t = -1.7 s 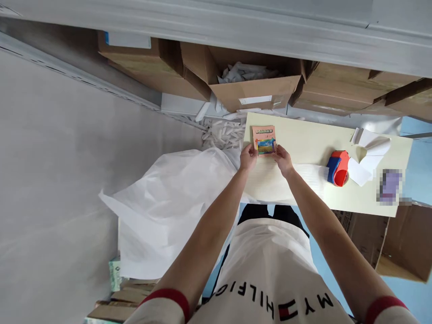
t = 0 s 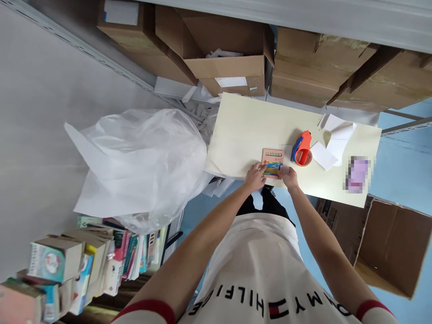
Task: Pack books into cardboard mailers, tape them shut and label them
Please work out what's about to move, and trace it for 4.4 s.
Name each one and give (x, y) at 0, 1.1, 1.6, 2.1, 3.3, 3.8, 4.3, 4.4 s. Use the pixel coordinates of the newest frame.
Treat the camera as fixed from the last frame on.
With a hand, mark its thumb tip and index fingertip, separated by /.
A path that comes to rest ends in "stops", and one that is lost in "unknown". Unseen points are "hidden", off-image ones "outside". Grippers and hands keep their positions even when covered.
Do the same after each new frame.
white foam wrapping sheet: (248, 161) (253, 160) (255, 156) (264, 164) (254, 156) (242, 156) (235, 128) (232, 117)
left hand: (264, 178)/(268, 166) (248, 153)/(258, 165) (253, 164)/(253, 162) (261, 163)/(263, 165) (252, 161)/(257, 165) unknown
right hand: (278, 171)/(282, 171) (254, 168)/(253, 166) (251, 170)/(255, 166) (270, 175)/(276, 169) (252, 169)/(259, 162) (242, 174)/(250, 166) (236, 149)/(242, 141) (234, 141)/(240, 132)

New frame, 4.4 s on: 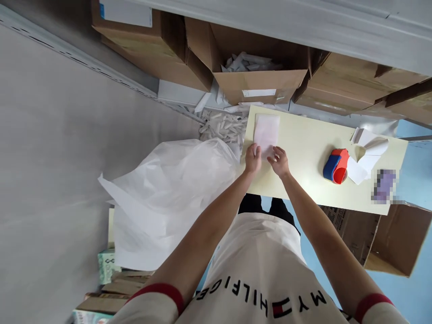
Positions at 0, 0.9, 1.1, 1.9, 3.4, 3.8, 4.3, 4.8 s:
left hand: (258, 146)/(258, 144) (276, 182)/(273, 175) (282, 212)/(278, 205) outside outside outside outside outside/(227, 297)
right hand: (268, 158)/(271, 147) (283, 191)/(283, 179) (290, 207)/(287, 196) outside/(215, 302) outside outside outside (367, 280)/(359, 259)

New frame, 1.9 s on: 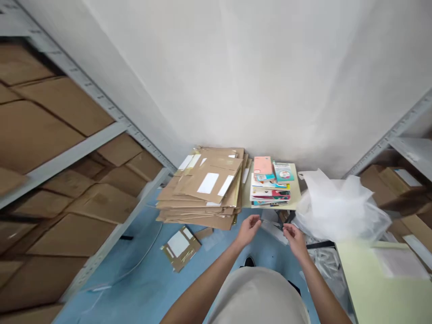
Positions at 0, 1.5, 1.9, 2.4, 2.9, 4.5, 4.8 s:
cardboard mailer box with white labels: (211, 180) (191, 182) (166, 196) (240, 233) outside outside outside
left hand: (262, 221)/(261, 218) (174, 199)/(175, 207) (151, 210)/(155, 210) (224, 209)/(229, 206) (343, 253)/(338, 233) (410, 275)/(410, 265) (404, 273)/(411, 268)
right hand: (283, 228)/(283, 225) (224, 194)/(229, 193) (226, 201)/(236, 193) (308, 261)/(314, 256) outside outside unknown

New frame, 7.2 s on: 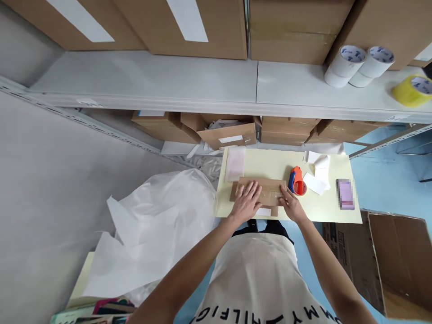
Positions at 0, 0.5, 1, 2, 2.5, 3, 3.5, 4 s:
cardboard mailer box with white labels: (261, 195) (263, 195) (259, 200) (256, 209) (259, 208) (257, 206) (262, 201) (266, 200)
orange and blue tape dispenser: (296, 182) (297, 176) (275, 192) (270, 202) (266, 204) (268, 200) (300, 198) (304, 197)
left hand: (259, 201)/(260, 186) (260, 204)/(258, 187) (260, 206)/(260, 191) (235, 190)/(237, 194) (238, 194)/(234, 186) (255, 218)/(243, 182) (253, 211)/(255, 183) (291, 214)/(290, 188)
right hand: (282, 198)/(280, 187) (292, 186)/(297, 175) (283, 180)/(287, 189) (275, 190)/(285, 199) (271, 192)/(279, 200) (274, 191)/(282, 200) (302, 191)/(304, 197) (306, 191)/(305, 193)

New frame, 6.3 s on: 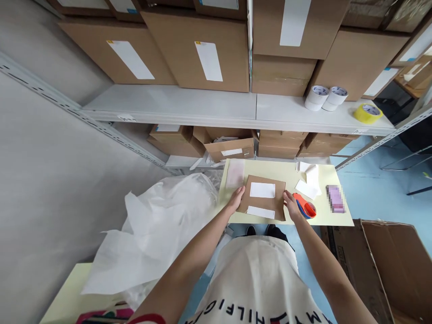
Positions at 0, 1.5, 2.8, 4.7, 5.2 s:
cardboard mailer box with white labels: (263, 198) (263, 203) (277, 188) (274, 188) (273, 185)
right hand: (284, 194)/(283, 188) (273, 222)/(285, 205) (255, 204)/(252, 191) (295, 195)/(305, 187) (289, 200)/(285, 195)

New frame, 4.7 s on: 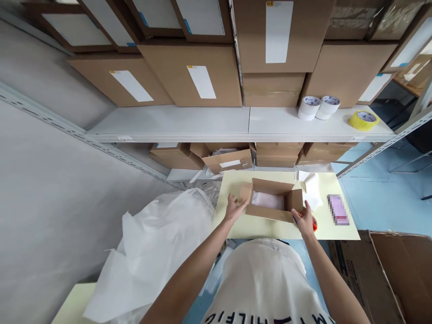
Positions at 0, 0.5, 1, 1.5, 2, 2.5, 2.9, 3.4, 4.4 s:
cardboard mailer box with white labels: (271, 201) (270, 198) (268, 202) (266, 205) (265, 205) (263, 206) stops
orange and blue tape dispenser: (314, 224) (314, 224) (314, 224) (314, 224) (301, 213) (278, 196) (272, 197) (273, 198) (274, 201)
right hand: (293, 209)/(303, 198) (287, 214)/(283, 208) (285, 206)/(283, 191) (281, 204)/(278, 194) (298, 221)/(300, 221) (282, 185)/(292, 194) (274, 185)/(286, 193) (277, 187)/(288, 195) (278, 193)/(286, 201)

